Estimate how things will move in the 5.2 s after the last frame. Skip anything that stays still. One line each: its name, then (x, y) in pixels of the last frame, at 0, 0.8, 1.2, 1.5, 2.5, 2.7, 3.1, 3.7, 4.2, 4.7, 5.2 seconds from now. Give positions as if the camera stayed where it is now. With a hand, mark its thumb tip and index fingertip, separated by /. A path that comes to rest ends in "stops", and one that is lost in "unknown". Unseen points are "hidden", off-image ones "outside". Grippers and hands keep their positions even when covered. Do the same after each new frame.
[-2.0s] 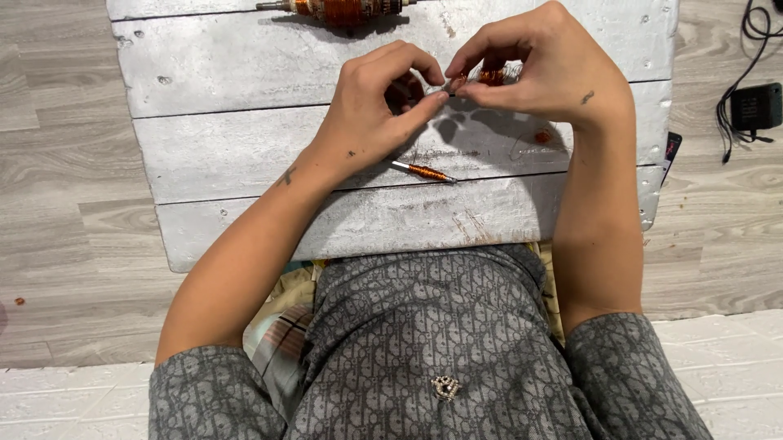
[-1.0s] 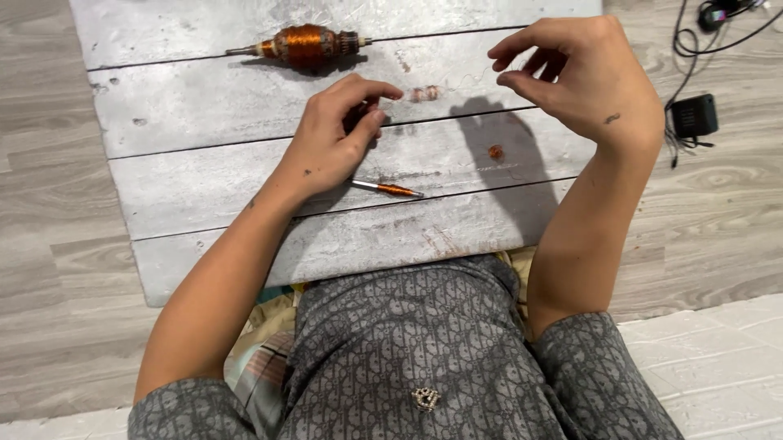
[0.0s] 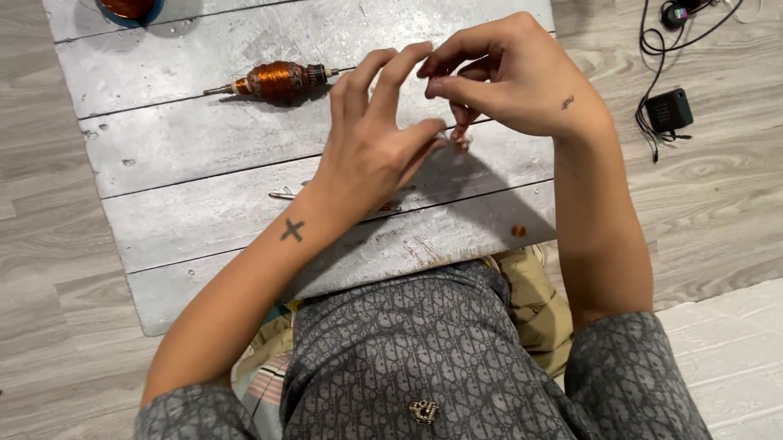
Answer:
thin copper wire with coiled loops: (458, 137) (388, 122) (375, 126) (391, 146) (419, 146) (445, 138) (453, 107) (412, 68) (413, 82) (414, 88) (410, 95)
left hand: (456, 140)/(428, 128) (373, 115)/(386, 114) (365, 122)/(377, 119) (376, 131)/(384, 130) (414, 151)/(404, 148) (443, 161)/(445, 130) (472, 167)/(461, 130) (446, 196)/(466, 186) (470, 211)/(483, 188) (461, 210)/(482, 184) (443, 197)/(479, 180)
right hand: (428, 85)/(422, 78) (417, 177)/(402, 153) (428, 193)/(424, 167) (436, 202)/(439, 174) (435, 159)/(421, 127) (440, 152)/(416, 99) (446, 135)/(442, 50) (457, 73)/(457, 16) (524, 201)/(510, 182) (498, 247)/(503, 227) (487, 230)/(486, 210)

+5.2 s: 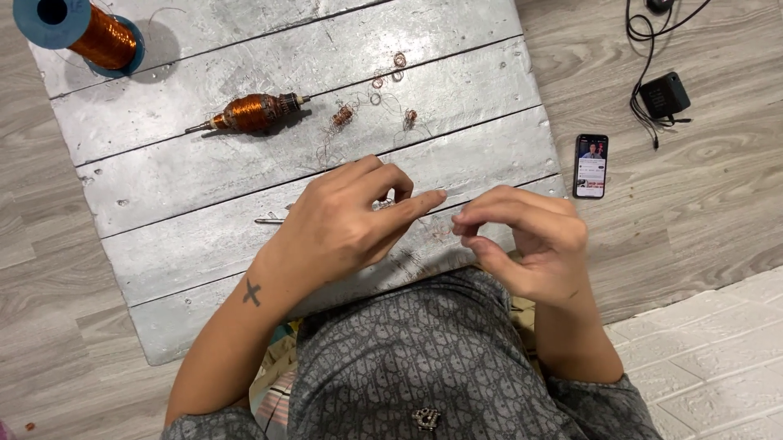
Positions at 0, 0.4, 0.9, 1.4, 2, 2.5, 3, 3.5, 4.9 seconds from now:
thin copper wire with coiled loops: (373, 115) (445, 220) (422, 181) (418, 182) (427, 182) (425, 189) (417, 203) (420, 193) (424, 177)
left hand: (420, 209)/(447, 191) (420, 223)/(438, 180) (417, 199)/(421, 181) (402, 188)/(405, 181) (409, 196)/(414, 169) (421, 198)/(425, 175) (417, 198)/(420, 169) (414, 195)/(416, 165) (416, 178)/(415, 154)
right hand: (461, 239)/(458, 219) (444, 224)/(445, 213) (430, 179)/(430, 177) (449, 179)/(448, 182) (447, 175)/(448, 181) (438, 185)/(436, 183) (434, 196)/(433, 198) (434, 190)/(431, 193) (446, 170)/(455, 151)

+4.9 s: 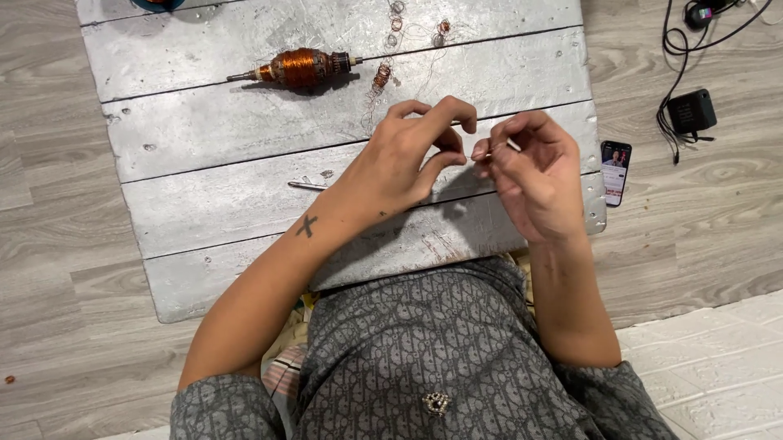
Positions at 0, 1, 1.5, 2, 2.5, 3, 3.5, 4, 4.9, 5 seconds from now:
left hand: (462, 157)/(470, 130) (465, 162)/(465, 124) (463, 168)/(478, 129) (463, 156)/(469, 153) (460, 155)/(470, 151) (460, 160)/(463, 158) (459, 162)/(460, 158) (463, 158)/(464, 156) (467, 150)/(465, 146) (468, 150)/(465, 147)
right hand: (495, 152)/(507, 133) (486, 157)/(504, 130) (493, 156)/(498, 149) (496, 145)/(496, 150) (501, 145)/(488, 157) (488, 149)/(486, 152) (497, 146)/(496, 150) (491, 146)/(489, 149) stops

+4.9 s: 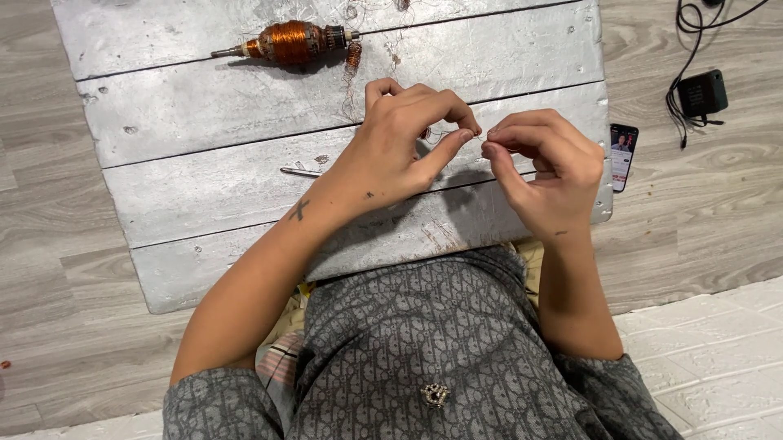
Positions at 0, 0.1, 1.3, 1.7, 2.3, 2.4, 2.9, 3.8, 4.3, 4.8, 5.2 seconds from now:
left hand: (470, 135)/(468, 132) (471, 136)/(468, 132) (467, 139)/(465, 133) (458, 136)/(458, 125) (464, 140)/(459, 137) (462, 138)/(459, 136) (459, 135)/(455, 132) (465, 118)/(464, 141) (457, 121)/(459, 148) (457, 125)/(458, 146) (452, 121)/(454, 144)
right hand: (488, 137)/(493, 139) (487, 137)/(492, 139) (528, 126)/(504, 134) (506, 114)/(510, 112) (532, 112)/(542, 98) (533, 111)/(542, 98) (524, 103)/(534, 92) (481, 142)/(482, 122) (474, 133)/(476, 139) (497, 137)/(501, 128) (500, 138)/(495, 141)

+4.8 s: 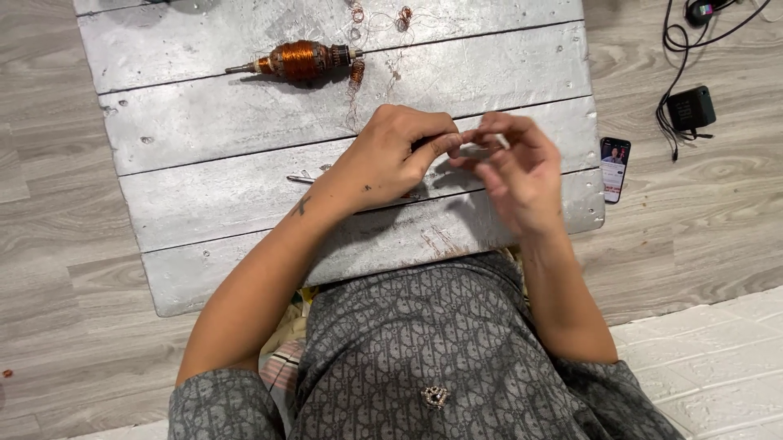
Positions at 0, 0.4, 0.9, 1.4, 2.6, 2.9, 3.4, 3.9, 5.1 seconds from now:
thin copper wire with coiled loops: (470, 137) (468, 138) (473, 136) (464, 143) (465, 145) (471, 150) (475, 146) (458, 148) (449, 132)
left hand: (454, 136)/(456, 156) (449, 133)/(452, 153) (450, 138)/(445, 158) (446, 139)/(448, 159) (449, 147)/(451, 175) (445, 145)/(445, 173) (439, 137)/(442, 162) (450, 145)/(452, 160) (442, 133)/(444, 137)
right hand: (492, 148)/(496, 139) (495, 148)/(490, 151) (547, 128)/(526, 171) (531, 140)/(502, 119) (486, 151)/(487, 154) (520, 149)/(517, 152) (543, 151)/(537, 141) (474, 147)/(476, 140) (447, 138)/(452, 138)

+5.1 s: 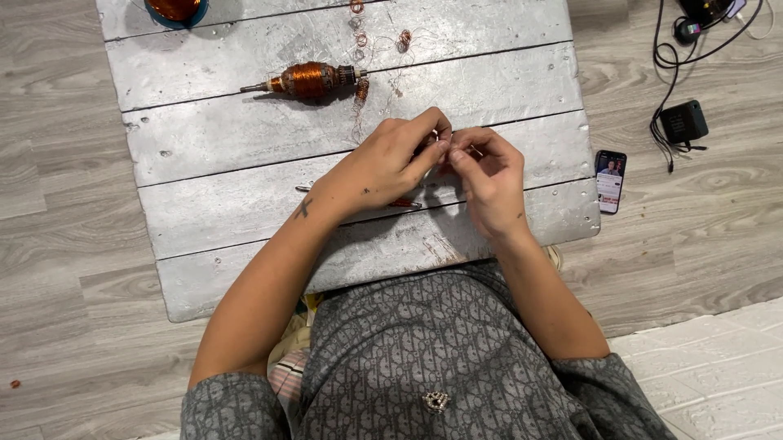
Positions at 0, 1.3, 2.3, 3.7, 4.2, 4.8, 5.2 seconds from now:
left hand: (443, 143)/(445, 147) (434, 138)/(437, 154) (433, 147)/(432, 147) (430, 155)/(431, 150) (426, 157)/(435, 154) (427, 147)/(428, 147) (427, 152)/(436, 138)
right hand: (448, 149)/(453, 149) (527, 133)/(520, 138) (485, 156)/(488, 147) (477, 144)/(484, 95) (527, 115)/(514, 129) (509, 137)/(523, 179) (530, 107)/(532, 130)

